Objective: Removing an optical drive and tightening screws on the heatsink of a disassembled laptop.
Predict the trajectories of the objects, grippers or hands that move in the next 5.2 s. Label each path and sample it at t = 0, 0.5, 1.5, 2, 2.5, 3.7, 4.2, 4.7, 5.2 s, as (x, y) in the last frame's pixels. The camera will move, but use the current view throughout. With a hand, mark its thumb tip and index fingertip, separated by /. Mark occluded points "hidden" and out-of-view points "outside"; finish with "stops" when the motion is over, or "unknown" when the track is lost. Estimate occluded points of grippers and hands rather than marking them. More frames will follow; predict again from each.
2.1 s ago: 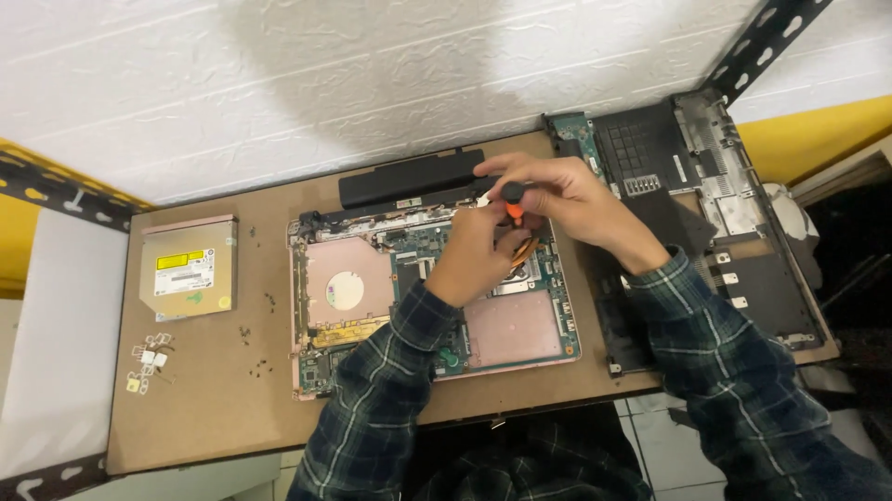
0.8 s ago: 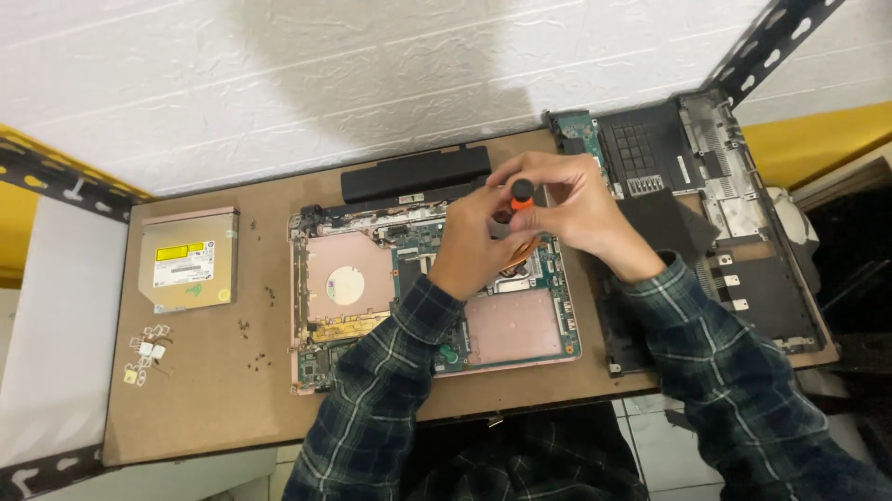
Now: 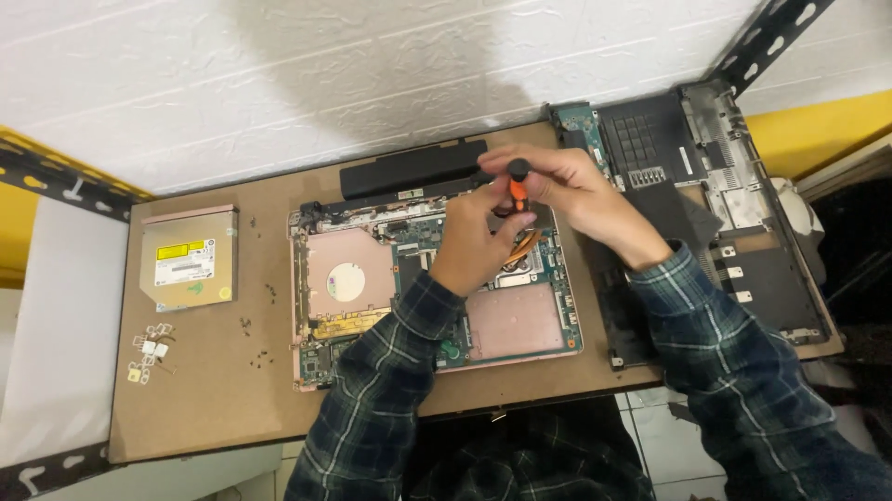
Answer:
orange and black screwdriver: (517, 189) (518, 187) (526, 188) (524, 188) (523, 188) (510, 193) (454, 167) (461, 171) (488, 175)
left hand: (538, 217)/(522, 204) (534, 216)/(525, 204) (541, 214)/(527, 197) (540, 213)/(525, 198) (544, 212)/(523, 198) (524, 219)/(509, 218) (489, 186)/(482, 160) (494, 186)/(484, 163) (488, 206)/(484, 166)
right hand: (517, 188)/(488, 178) (518, 192)/(496, 181) (516, 199)/(502, 180) (513, 206)/(497, 181) (506, 208)/(505, 178) (490, 218)/(506, 179) (535, 247)/(529, 234) (531, 251)/(530, 239) (534, 241)/(532, 234)

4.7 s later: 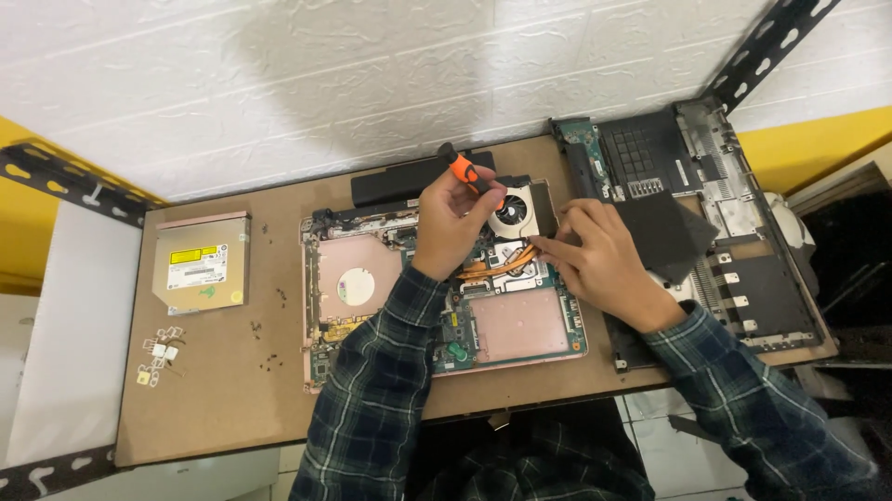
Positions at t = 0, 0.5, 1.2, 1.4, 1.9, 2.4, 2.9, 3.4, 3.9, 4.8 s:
orange and black screwdriver: (472, 178) (498, 182) (512, 230) (510, 229) (476, 160) (510, 197) (516, 197) (515, 195) (538, 201) (547, 192)
left hand: (504, 192)/(494, 171) (498, 211)/(494, 174) (507, 244)/(505, 197) (508, 243)/(505, 194) (491, 183)/(501, 162) (532, 207)/(525, 196) (535, 212)/(528, 200) (535, 209)/(528, 198) (553, 218)/(537, 203) (556, 219)/(554, 194)
right hand: (538, 255)/(537, 244) (540, 246)/(538, 239) (545, 235)/(542, 227) (542, 238)/(543, 234) (539, 244)/(538, 242) (542, 236)/(538, 230) (543, 237)/(539, 231) (542, 237)/(538, 231) (544, 239)/(542, 235) (540, 184)/(525, 166)

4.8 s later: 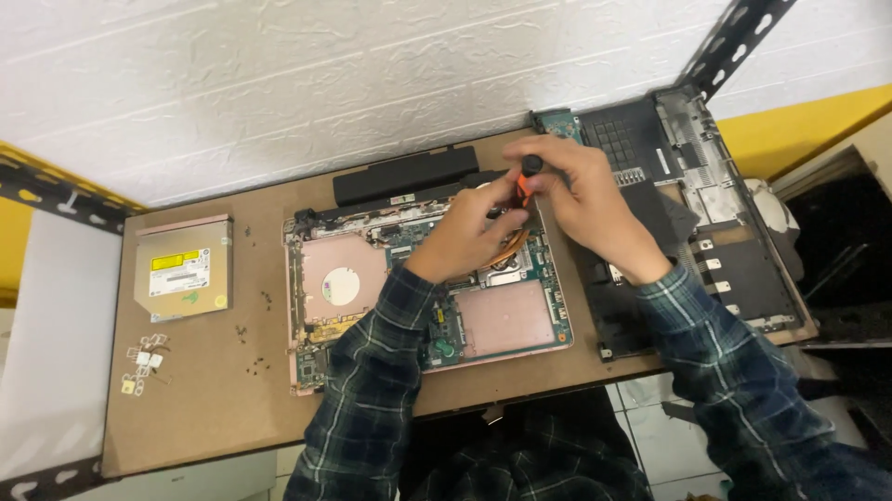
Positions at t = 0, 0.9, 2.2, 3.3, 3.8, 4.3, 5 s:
orange and black screwdriver: (525, 185) (525, 188) (516, 188) (510, 186) (494, 183) (496, 186) (501, 191)
left hand: (536, 212)/(534, 187) (533, 214)/(522, 204) (535, 213)/(529, 201) (525, 209)/(526, 187) (521, 200)/(504, 189) (525, 207)/(502, 195) (524, 212)/(503, 202)
right hand: (517, 177)/(501, 159) (510, 188)/(500, 177) (513, 179)/(492, 156) (509, 175)/(487, 167) (525, 228)/(522, 214) (517, 240)/(532, 234) (516, 237)/(526, 233)

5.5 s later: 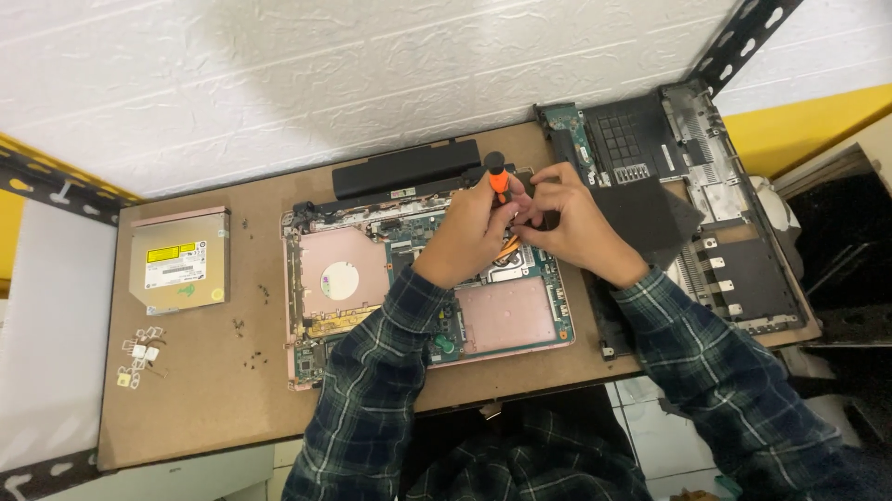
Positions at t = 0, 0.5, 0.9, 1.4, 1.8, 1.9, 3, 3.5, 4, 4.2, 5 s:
left hand: (517, 203)/(520, 191) (525, 210)/(520, 191) (526, 205)/(510, 180) (531, 206)/(520, 190) (522, 204)/(526, 180) (531, 202)/(523, 190) (532, 200)/(523, 193) (530, 198)/(520, 190) (532, 199)/(522, 193) (532, 198)/(520, 191) (520, 201)/(523, 169)
right hand: (516, 234)/(524, 225) (517, 233)/(523, 225) (523, 232)/(519, 222) (517, 234)/(522, 226) (517, 233)/(529, 227) (516, 234)/(529, 227) (519, 233)/(522, 226) (531, 215)/(522, 198) (510, 222)/(502, 209) (511, 228)/(503, 207) (510, 231)/(504, 185)

